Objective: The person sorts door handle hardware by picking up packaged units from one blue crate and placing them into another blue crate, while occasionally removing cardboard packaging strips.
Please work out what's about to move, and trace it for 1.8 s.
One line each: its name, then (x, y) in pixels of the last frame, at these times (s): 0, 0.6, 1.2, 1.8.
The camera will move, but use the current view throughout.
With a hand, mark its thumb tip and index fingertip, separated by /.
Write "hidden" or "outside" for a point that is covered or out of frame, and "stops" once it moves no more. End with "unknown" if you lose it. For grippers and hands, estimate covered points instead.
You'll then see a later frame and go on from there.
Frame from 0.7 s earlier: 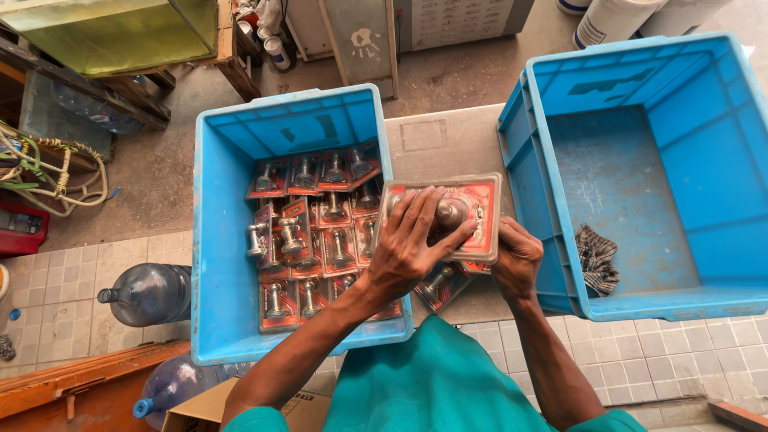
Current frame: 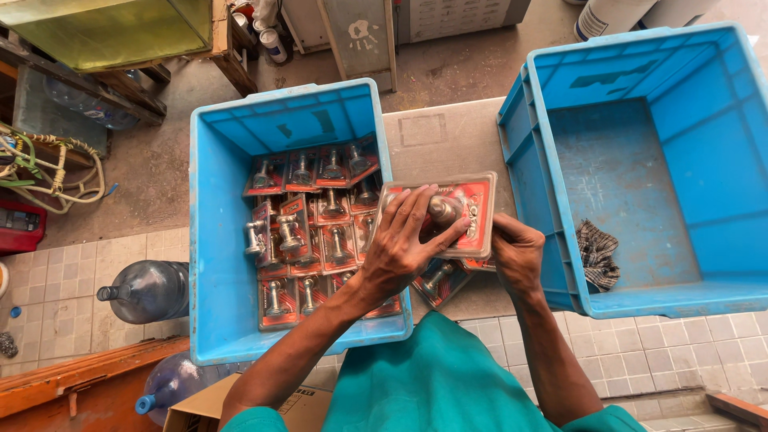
left hand: (444, 233)/(471, 219) (450, 235)/(475, 224) (444, 237)/(455, 209) (443, 232)/(458, 207)

